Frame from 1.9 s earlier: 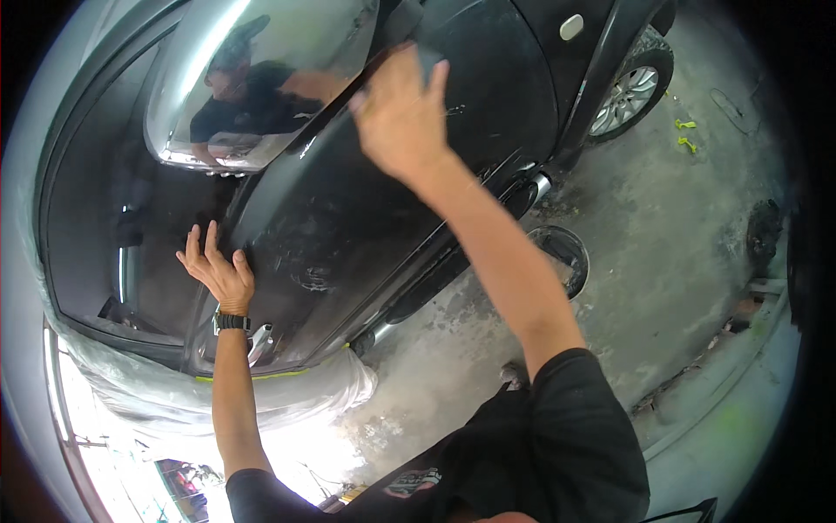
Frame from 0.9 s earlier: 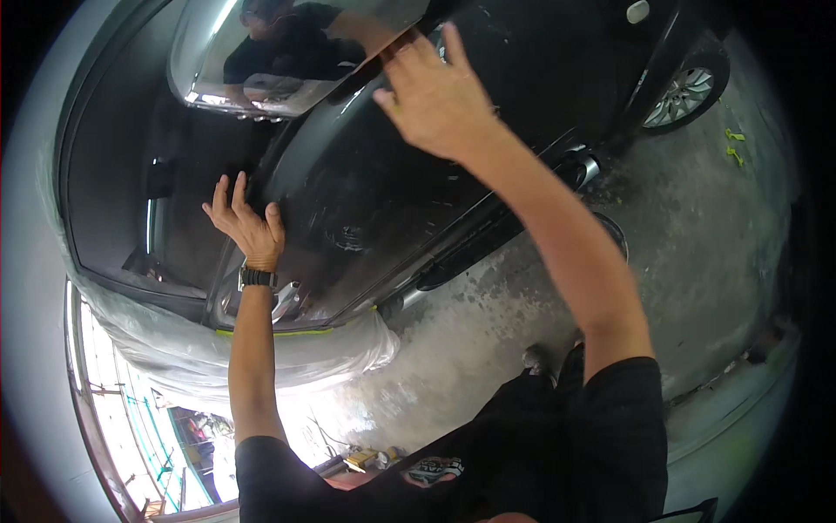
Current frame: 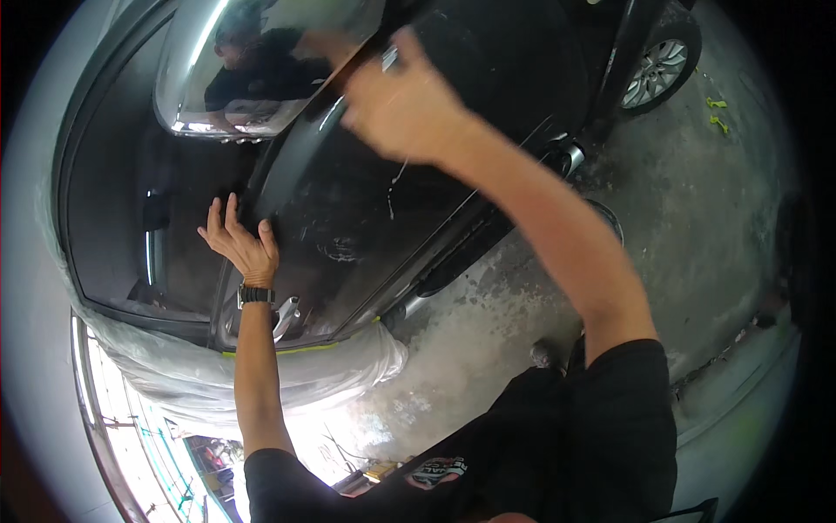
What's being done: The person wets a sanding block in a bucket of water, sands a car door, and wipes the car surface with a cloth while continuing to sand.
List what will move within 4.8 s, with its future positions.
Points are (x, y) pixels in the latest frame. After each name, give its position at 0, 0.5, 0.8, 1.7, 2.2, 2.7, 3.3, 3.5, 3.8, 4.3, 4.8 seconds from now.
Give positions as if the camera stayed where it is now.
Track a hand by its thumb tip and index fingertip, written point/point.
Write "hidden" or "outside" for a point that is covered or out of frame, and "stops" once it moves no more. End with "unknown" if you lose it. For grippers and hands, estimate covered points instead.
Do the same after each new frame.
yellow sanding block wrapped in grey sandpaper: (379, 72) (390, 61) (416, 41) (307, 189) (361, 119) outside outside outside outside outside outside
right hand: (354, 105)/(352, 74) (346, 110)/(357, 78) (361, 88)/(371, 61) (300, 227)/(285, 182) (350, 129)/(339, 90) (441, 12)/outside outside outside outside (440, 28)/outside outside

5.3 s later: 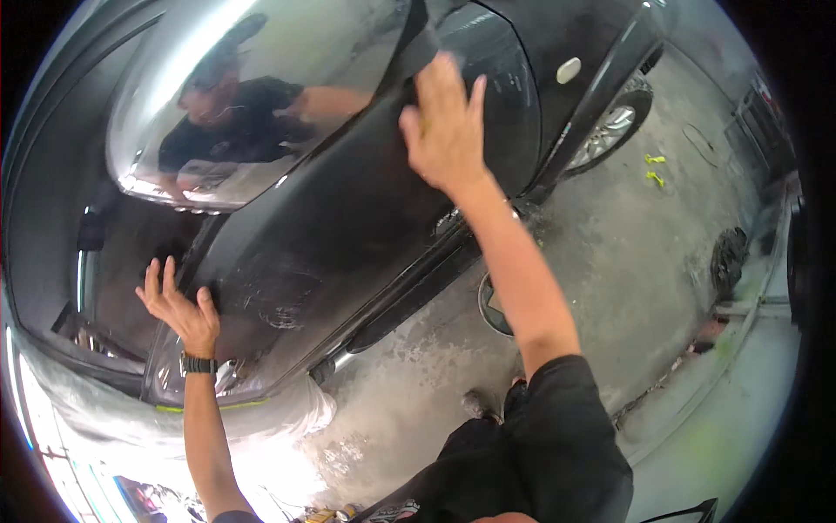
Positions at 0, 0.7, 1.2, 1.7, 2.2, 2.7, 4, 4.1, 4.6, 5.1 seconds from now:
yellow sanding block wrapped in grey sandpaper: (440, 89) (508, 39) (443, 99) (288, 233) (263, 246) (274, 217) hidden hidden (268, 226) hidden
left hand: (203, 284)/(168, 257) (205, 283)/(170, 254) (217, 271)/(178, 244) (216, 271)/(178, 244) (203, 274)/(178, 247) (203, 269)/(180, 241) (203, 270)/(177, 242) stops
right hand: (407, 104)/(430, 56) (472, 49)/(493, 19) (385, 143)/(396, 94) (276, 278)/(262, 223) (263, 291)/(243, 242) (261, 279)/(244, 231) (301, 227)/(288, 175) (286, 218)/(286, 151) (271, 262)/(252, 212) (315, 192)/(304, 140)

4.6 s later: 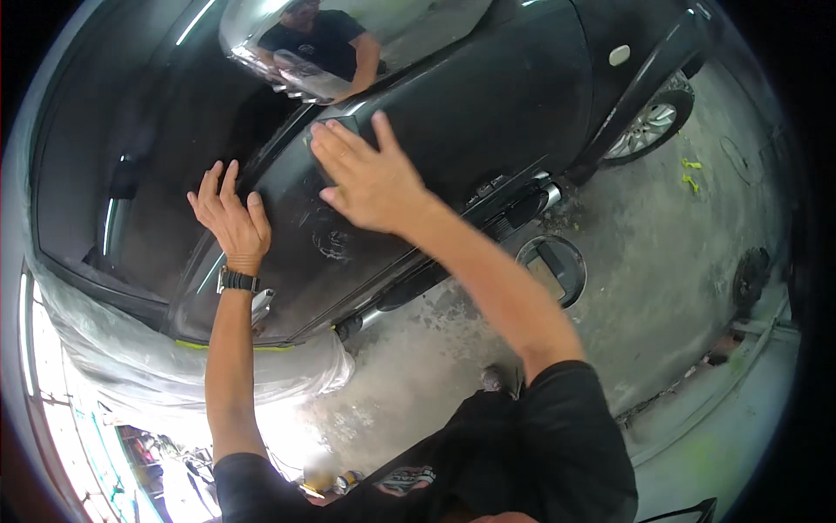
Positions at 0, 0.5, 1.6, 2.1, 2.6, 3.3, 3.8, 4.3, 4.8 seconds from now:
yellow sanding block wrapped in grey sandpaper: (342, 141) hidden (504, 57) (544, 19) (538, 20) (533, 25) (539, 99) (509, 192) (527, 204)
right hand: (338, 178)/(330, 125) (394, 115)/(390, 68) (475, 74)/(479, 45) (515, 25)/(535, 1) (523, 38)/(540, 9) (499, 36)/(519, 6) (588, 114)/(551, 86) (561, 194)/(515, 179) (539, 172)/(520, 148)

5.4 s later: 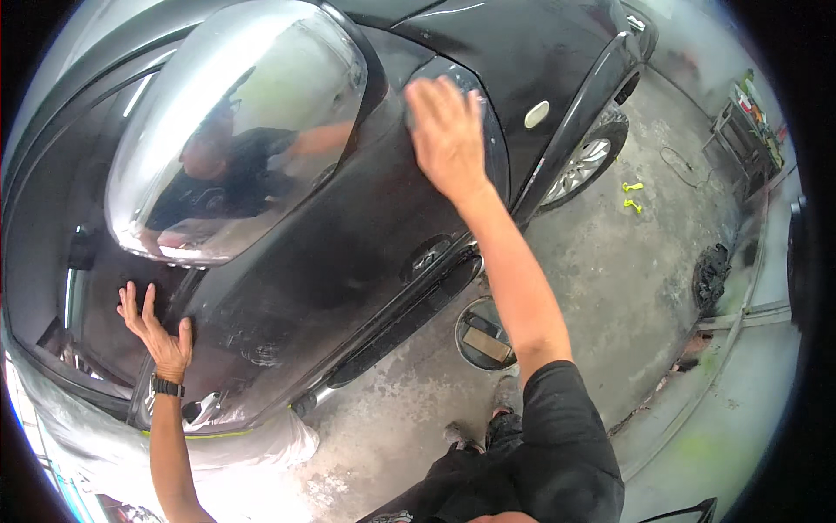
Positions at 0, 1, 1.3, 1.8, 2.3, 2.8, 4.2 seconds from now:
yellow sanding block wrapped in grey sandpaper: (455, 105) (479, 103) (478, 106) (474, 105) (477, 103) (440, 110) (479, 102)
right hand: (414, 124)/(410, 91) (425, 89)/(434, 63) (422, 92)/(434, 67) (426, 87)/(434, 62) (419, 93)/(429, 70) (397, 123)/(399, 92) (432, 89)/(437, 63)

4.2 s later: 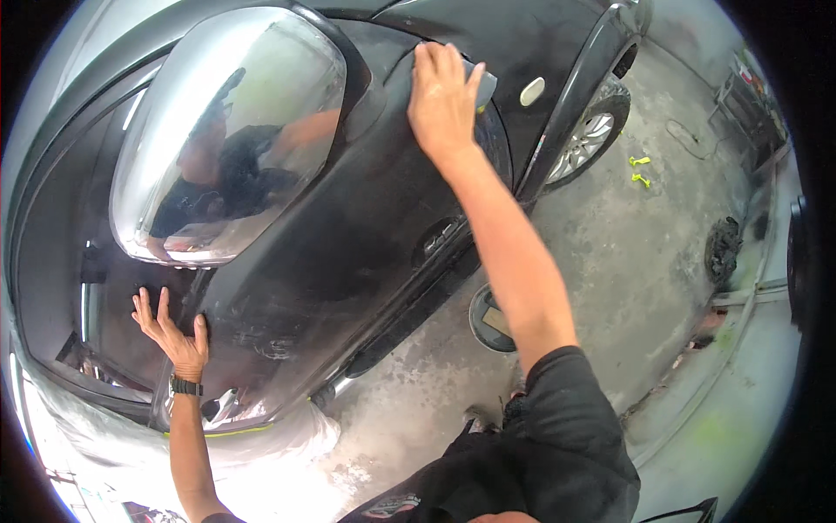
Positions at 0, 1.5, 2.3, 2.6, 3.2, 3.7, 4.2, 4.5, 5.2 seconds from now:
yellow sanding block wrapped in grey sandpaper: (468, 84) (426, 130) (302, 236) (355, 197) (277, 252) (379, 167) (359, 186) (423, 132) (431, 91)
right hand: (418, 75)/(421, 48) (359, 132)/(366, 119) (262, 255)/(249, 221) (293, 212)/(284, 175) (243, 291)/(227, 265) (317, 180)/(307, 148) (314, 224)/(303, 198) (370, 134)/(372, 105) (388, 108)/(387, 81)

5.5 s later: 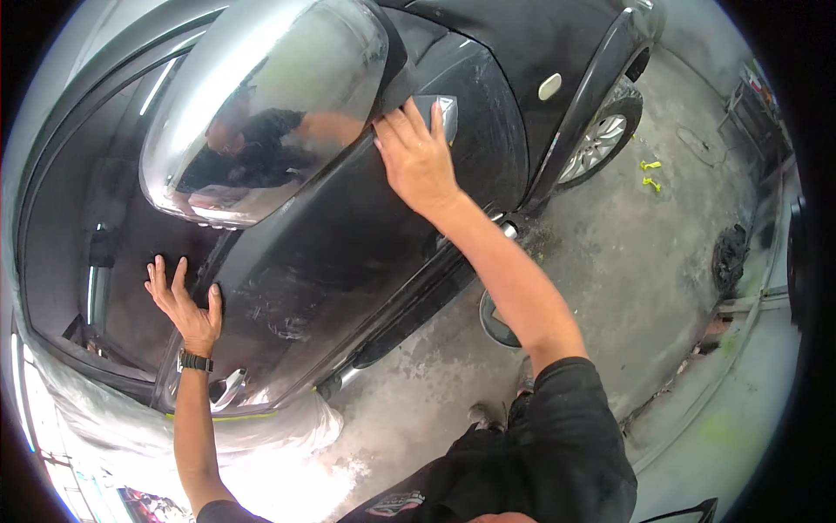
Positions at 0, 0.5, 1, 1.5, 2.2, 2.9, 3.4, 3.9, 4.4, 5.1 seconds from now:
yellow sanding block wrapped in grey sandpaper: (428, 120) (375, 167) (392, 182) (294, 242) (370, 176) (463, 106) (497, 69) (450, 113) (331, 218) (466, 392)
right hand: (384, 139)/(381, 116) (324, 216)/(308, 184) (333, 219)/(323, 188) (267, 279)/(250, 253) (323, 199)/(318, 179) (416, 115)/(419, 87) (460, 68)/(465, 42) (390, 133)/(392, 103) (283, 248)/(273, 214) (484, 366)/(474, 365)

